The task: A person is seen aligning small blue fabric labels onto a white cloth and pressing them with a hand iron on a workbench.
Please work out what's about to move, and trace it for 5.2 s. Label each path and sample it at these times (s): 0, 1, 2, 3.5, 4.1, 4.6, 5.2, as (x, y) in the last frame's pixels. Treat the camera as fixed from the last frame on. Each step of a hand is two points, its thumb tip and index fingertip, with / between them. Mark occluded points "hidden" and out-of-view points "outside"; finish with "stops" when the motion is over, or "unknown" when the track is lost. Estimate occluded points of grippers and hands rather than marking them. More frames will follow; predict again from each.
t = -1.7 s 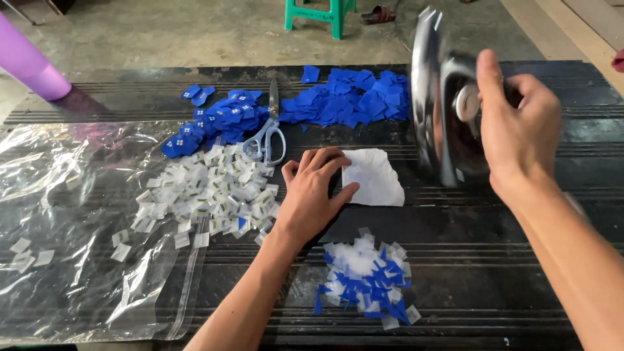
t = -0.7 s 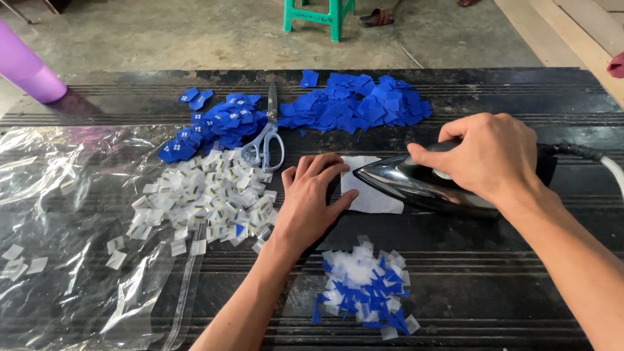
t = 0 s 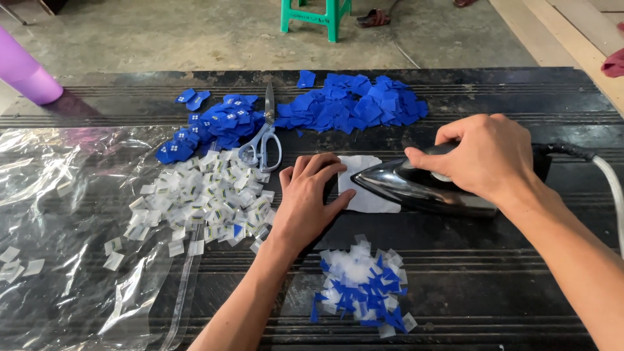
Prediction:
black and chrome clothes iron: (449, 182) (462, 116) (466, 99) stops
white pressing cloth: (368, 184) (368, 184) (367, 178) (356, 155) (330, 149) (303, 155) (299, 152)
left hand: (353, 193)/(346, 170) (353, 192)/(345, 170) (363, 223)/(348, 184) (342, 173)/(334, 165) (331, 166)/(326, 159) (333, 165)/(308, 158) (357, 194)/(347, 168)
right hand: (406, 149)/(439, 156) (494, 61)/(494, 108) (534, 100)/(529, 121) (368, 193)/(361, 183) (371, 190)/(361, 188) (374, 188)/(364, 180) (360, 185)/(365, 177)

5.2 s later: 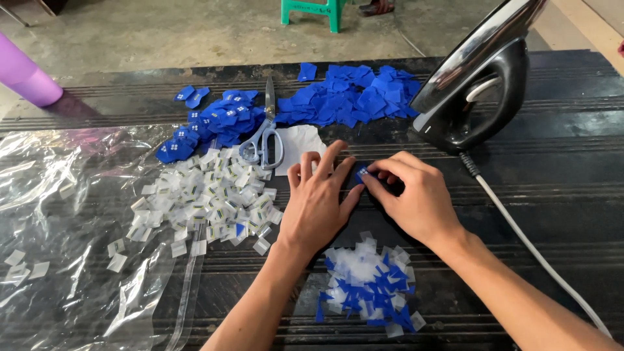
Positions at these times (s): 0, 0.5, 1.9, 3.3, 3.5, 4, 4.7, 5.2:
small blue fabric piece: (362, 174) (362, 175) (364, 169) (362, 174) (358, 173) (355, 175) (358, 180) (300, 134)
clear backing film square: hidden hidden (360, 164) (375, 160) (371, 173) (367, 232) stops
left hand: (361, 190)/(351, 162) (357, 183)/(358, 169) (357, 178)/(355, 149) (350, 178)/(351, 146) (349, 175)/(349, 159) (348, 171)/(350, 160) (352, 172)/(355, 162) (297, 129)/(300, 127)
right hand: (364, 180)/(370, 171) (365, 175)/(367, 168) (359, 181)/(366, 167) (377, 161)/(377, 156) (370, 171)/(368, 165) (377, 243)/(369, 237) (360, 177)/(360, 167) (365, 166)/(364, 163)

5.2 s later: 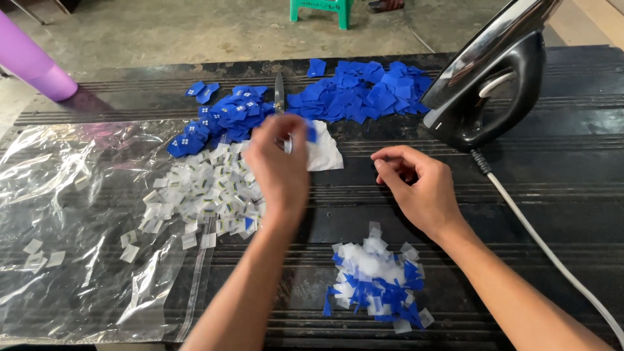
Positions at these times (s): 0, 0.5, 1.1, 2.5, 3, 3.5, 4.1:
small blue fabric piece: (309, 131) (254, 106) hidden hidden hidden hidden hidden
left hand: (305, 126)/(309, 123) (263, 102)/(256, 95) (346, 167)/(347, 157) (359, 192)/(370, 182) (358, 191)/(368, 181) (266, 165)/(270, 151) (265, 183)/(261, 162)
right hand: (373, 162)/(372, 160) (376, 165)/(371, 164) (358, 142)/(357, 123) (381, 178)/(383, 169) (382, 176)/(382, 166) stops

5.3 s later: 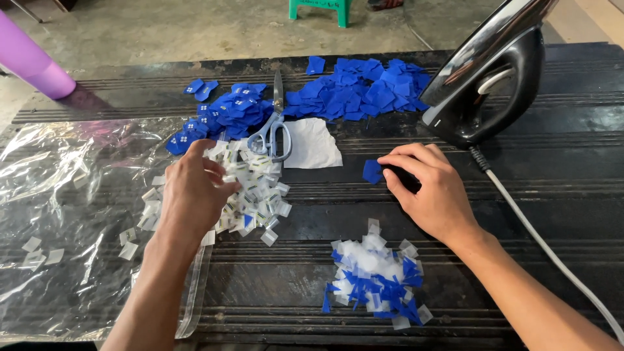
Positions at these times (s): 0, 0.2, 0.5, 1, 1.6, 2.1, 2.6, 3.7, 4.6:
left hand: (236, 192)/(214, 147) (233, 182)/(220, 139) (216, 184)/(210, 146) (183, 190)/(186, 159) (195, 190)/(194, 170) (207, 181)/(196, 174) (222, 169)/(224, 166) (246, 179)/(250, 165) (325, 185)/(328, 170)

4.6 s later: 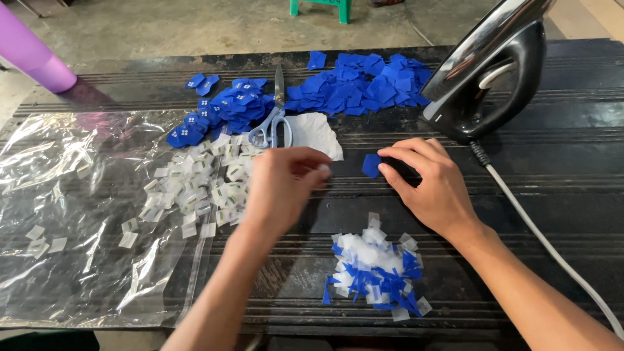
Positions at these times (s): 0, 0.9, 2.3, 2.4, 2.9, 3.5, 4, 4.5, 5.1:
small translucent transfer label: (324, 171) (382, 161) (373, 156) stops
left hand: (326, 178)/(329, 162) (393, 164)/(376, 153) (367, 169)/(364, 165) (367, 169)/(365, 165) (367, 169)/(365, 166) (367, 170)/(366, 165) (367, 169)/(365, 165) (365, 165)/(366, 157) (333, 154)/(333, 131)
right hand: (380, 166)/(382, 156) (378, 168)/(381, 161) (375, 160)/(374, 147) (376, 160)/(374, 147) (375, 161)/(375, 146) (374, 162)/(373, 145) (375, 157)/(374, 142) (386, 143)/(382, 135) (391, 148)/(384, 136)

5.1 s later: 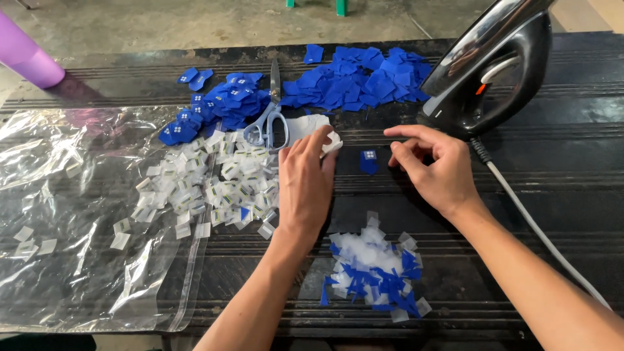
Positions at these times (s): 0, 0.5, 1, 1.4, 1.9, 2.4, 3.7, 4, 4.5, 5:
black and chrome clothes iron: (490, 67) (490, 67) (490, 67) (490, 67) (490, 67) (490, 67) (491, 53) (495, 126) (475, 162) (470, 162)
white pressing cloth: (312, 135) (373, 149) (381, 163) stops
left hand: (331, 153)/(331, 129) (398, 172)/(416, 156) (373, 175)/(359, 138) (371, 177)/(362, 143) (368, 169)/(362, 154) (366, 173)/(361, 151) stops
right hand: (391, 147)/(384, 134) (411, 130)/(396, 164) (378, 142)/(396, 167) (378, 155)/(388, 134) (370, 165)/(378, 146) (373, 166)/(378, 147) (515, 51)/(522, 63) (483, 46)/(496, 86) (432, 114)/(463, 131) (430, 113)/(457, 128)

